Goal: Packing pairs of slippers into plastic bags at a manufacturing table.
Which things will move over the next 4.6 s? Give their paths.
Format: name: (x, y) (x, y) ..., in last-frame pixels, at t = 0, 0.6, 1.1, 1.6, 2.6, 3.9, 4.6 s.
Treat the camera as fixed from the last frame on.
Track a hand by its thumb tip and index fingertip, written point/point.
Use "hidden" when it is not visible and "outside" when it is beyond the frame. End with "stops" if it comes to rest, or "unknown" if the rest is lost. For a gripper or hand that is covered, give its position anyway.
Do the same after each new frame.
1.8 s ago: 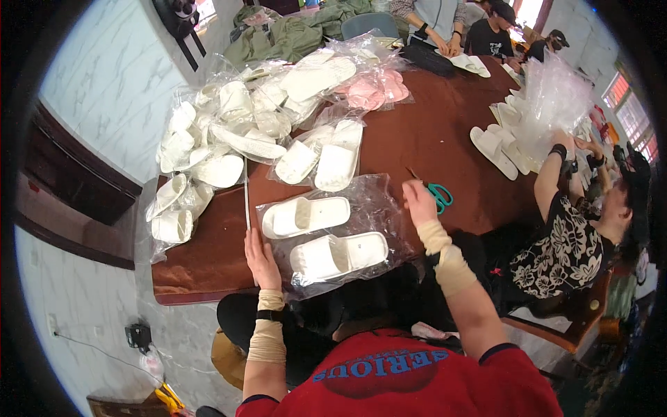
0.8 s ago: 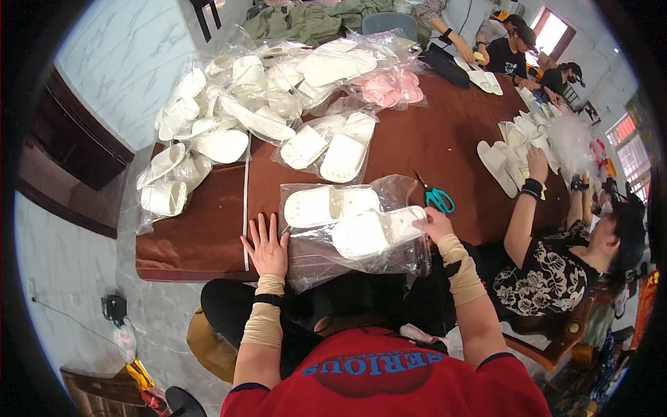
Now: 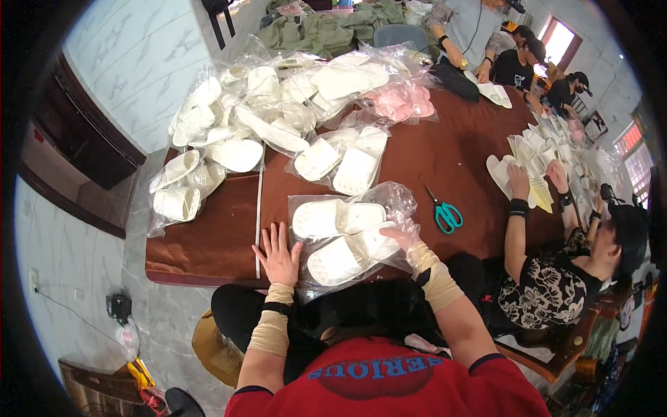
pair of white slippers: (346, 238) (340, 238) (433, 217) (386, 217) (469, 154) stops
pair of white slippers: (342, 162) (342, 162) (342, 162) (342, 162) (340, 163) (341, 224) (339, 224)
clear plastic bag: (342, 156) (342, 156) (342, 156) (342, 156) (342, 153) (346, 226) (352, 220)
left hand: (295, 242)/(280, 226) (309, 214)/(305, 197) (319, 220)/(307, 196) (322, 275)/(305, 233) (320, 257)/(305, 231) (289, 242)/(285, 224) (312, 272)/(302, 262)
right hand: (379, 233)/(382, 218) (366, 227)/(372, 210) (462, 221)/(472, 216) (429, 212)/(439, 204) (363, 139)/(363, 124) (426, 170)/(426, 171) (393, 208)/(400, 198)

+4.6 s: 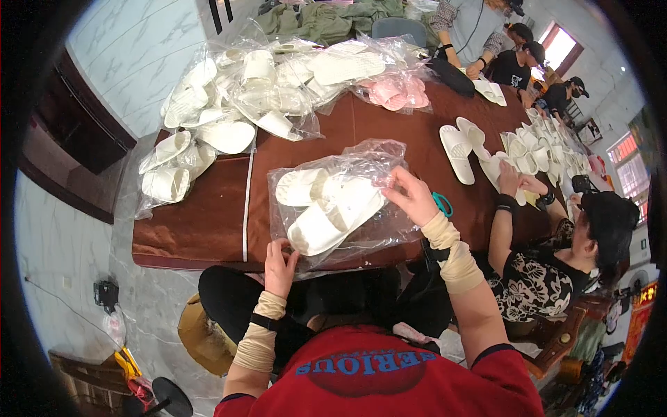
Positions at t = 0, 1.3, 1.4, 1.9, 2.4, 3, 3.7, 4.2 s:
pair of white slippers: (328, 206) (331, 201) (326, 202) (328, 211) (327, 211) (329, 206) (364, 200) (355, 195)
clear plastic bag: (342, 202) (346, 189) (351, 193) (351, 212) (343, 211) (338, 207) (333, 207) (339, 207)
left hand: (299, 255)/(290, 244) (307, 252)/(304, 248) (292, 251)/(291, 248) (285, 217)/(281, 202) (290, 220)/(283, 204) (292, 218)/(285, 202) (299, 218)/(294, 202) (284, 215)/(276, 197)
right hand: (384, 192)/(391, 183) (391, 162)/(398, 155) (396, 166)/(405, 159) (420, 191)/(415, 189) (360, 225)/(355, 194) (356, 224)/(352, 189) (396, 206)/(399, 184) (386, 187)/(379, 165)

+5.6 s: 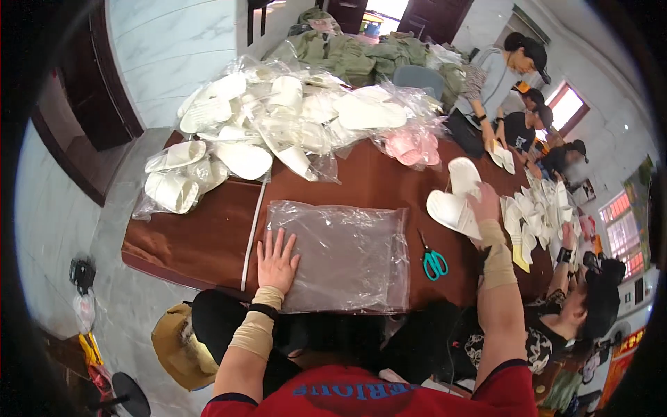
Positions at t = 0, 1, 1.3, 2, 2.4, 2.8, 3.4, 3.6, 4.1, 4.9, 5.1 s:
pair of white slippers: (459, 200) (444, 222) (444, 222) hidden hidden hidden hidden hidden hidden hidden hidden
pair of white slippers: (289, 152) (438, 198) (388, 238) (401, 223) (472, 170) (415, 202) (349, 250) (337, 248) (340, 259) (363, 258) (434, 242)
clear plastic bag: (301, 153) (433, 173) (358, 219) (369, 205) (450, 174) (370, 198) (339, 236) (332, 240) (337, 246) (330, 259) (329, 260)
right hand: (462, 196)/(470, 182) (433, 125)/(430, 131) (382, 155)/(381, 163) (438, 201)/(436, 197) (502, 154)/(494, 151) (491, 172)/(476, 163) (376, 261)/(371, 243) (353, 259)/(346, 240) (350, 258)/(341, 251) (372, 257)/(365, 248) (443, 239)/(440, 231)

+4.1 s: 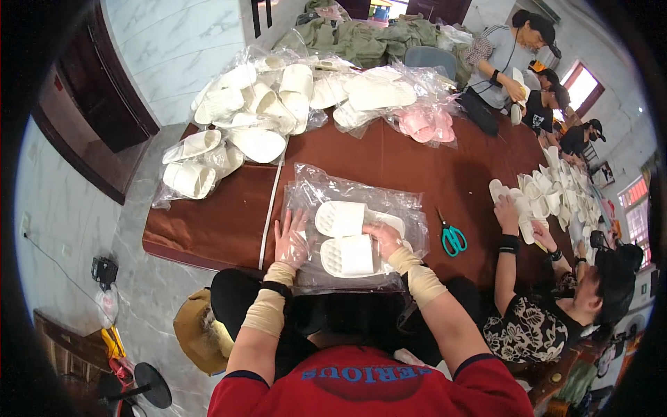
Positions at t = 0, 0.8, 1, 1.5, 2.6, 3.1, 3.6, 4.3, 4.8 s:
teal-handled scissors: (450, 236) (450, 236) (450, 236) (450, 236) (437, 239) (401, 233) (381, 232) (416, 234) (434, 235)
pair of white slippers: (356, 238) (378, 235) (449, 216) (352, 236) (350, 239) (351, 236) (349, 238) (358, 237) (351, 236)
clear plastic bag: (352, 224) (345, 237) stops
left hand: (307, 240)/(301, 216) (308, 232)/(300, 210) (310, 231)/(299, 206) (309, 230)/(295, 205) (363, 247)/(364, 243) (356, 232)/(357, 229) (357, 231)/(359, 229) (158, 328)/(156, 323) (271, 253)/(270, 237)
right hand: (366, 237)/(357, 230) (388, 234)/(380, 226) (457, 215)/(454, 206) (364, 237)/(363, 231) (439, 231)/(442, 227) (399, 243)/(406, 224) (378, 238)/(385, 224) (409, 224)/(406, 218) (365, 247)/(364, 244)

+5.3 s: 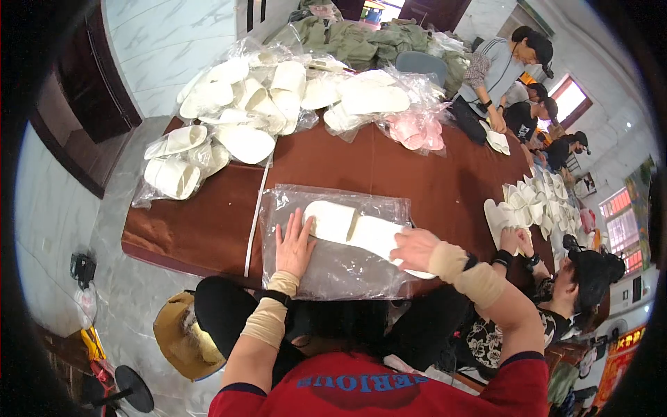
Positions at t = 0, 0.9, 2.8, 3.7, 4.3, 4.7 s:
pair of white slippers: (367, 235) (475, 197) stops
pair of white slippers: (373, 97) (373, 97) (310, 234) (302, 238) (309, 236) (314, 234)
clear plastic bag: (379, 95) (379, 95) (328, 243) (321, 243) stops
right hand: (397, 266)/(391, 257) (394, 153)/(394, 150) (386, 220)/(376, 223) (344, 233)/(352, 227) (347, 241)/(351, 220) (353, 239)/(353, 219)

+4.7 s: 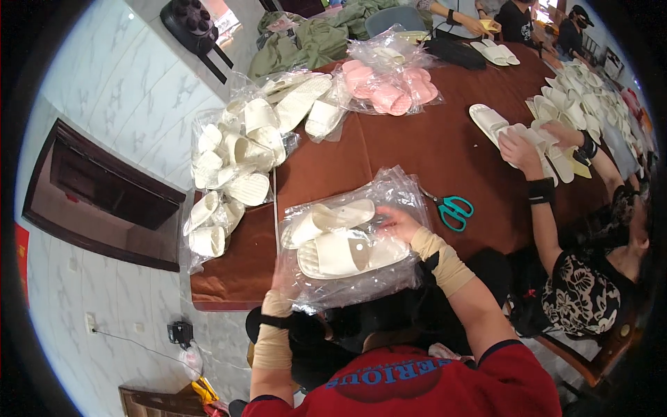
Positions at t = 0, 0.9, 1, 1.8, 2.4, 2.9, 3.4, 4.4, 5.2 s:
teal-handled scissors: (449, 210) (449, 210) (449, 210) (446, 210) (444, 211) (435, 222) (353, 222) (424, 204) (424, 204)
pair of white slippers: (342, 239) (340, 240) (346, 237) (397, 202) (361, 244) (361, 244) (364, 244) (365, 240) (372, 236)
left hand: (301, 272)/(296, 252) (309, 263)/(297, 246) (310, 261)/(299, 245) (311, 258)/(297, 243) (304, 259)/(291, 246) (311, 239)/(308, 236) (320, 228)/(322, 228) (204, 357)/(207, 356) (331, 237)/(322, 217)
right hand: (376, 233)/(371, 212) (355, 248)/(342, 244) (356, 246)/(342, 241) (409, 215)/(398, 194) (450, 210)/(449, 198) (441, 219)/(443, 207) (377, 232)/(364, 202) (371, 246)/(366, 228) (408, 281)/(398, 265)

